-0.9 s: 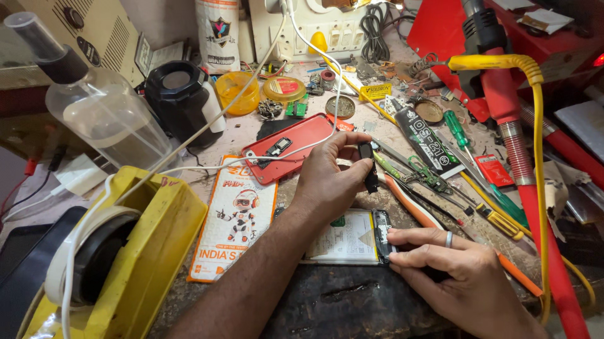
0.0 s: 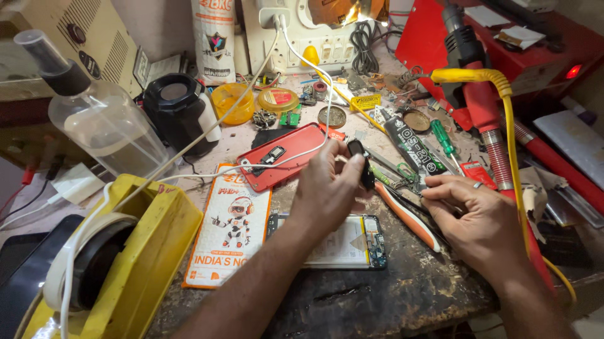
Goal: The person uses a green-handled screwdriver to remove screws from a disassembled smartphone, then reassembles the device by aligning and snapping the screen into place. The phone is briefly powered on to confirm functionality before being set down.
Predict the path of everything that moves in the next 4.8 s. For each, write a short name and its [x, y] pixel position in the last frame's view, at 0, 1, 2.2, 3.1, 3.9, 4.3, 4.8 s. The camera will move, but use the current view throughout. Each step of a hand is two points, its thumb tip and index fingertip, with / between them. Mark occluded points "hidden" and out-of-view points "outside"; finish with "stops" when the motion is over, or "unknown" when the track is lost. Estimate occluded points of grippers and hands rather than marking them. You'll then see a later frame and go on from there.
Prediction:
small black plastic phone speaker cover: [363, 165] [413, 215] hidden [394, 214] [381, 225] [433, 241] [430, 253]
left hand: [362, 156]/[359, 161] [386, 206]/[391, 214] [356, 290]/[351, 216] [366, 286]/[362, 217] [365, 288]/[362, 213] [363, 289]/[379, 242] [363, 282]/[375, 245]
right hand: [428, 199]/[427, 190] [439, 219]/[424, 196] [388, 255]/[387, 238] [403, 234]/[399, 183] [388, 241]/[379, 212] [421, 256]/[415, 233] [401, 278]/[388, 254]

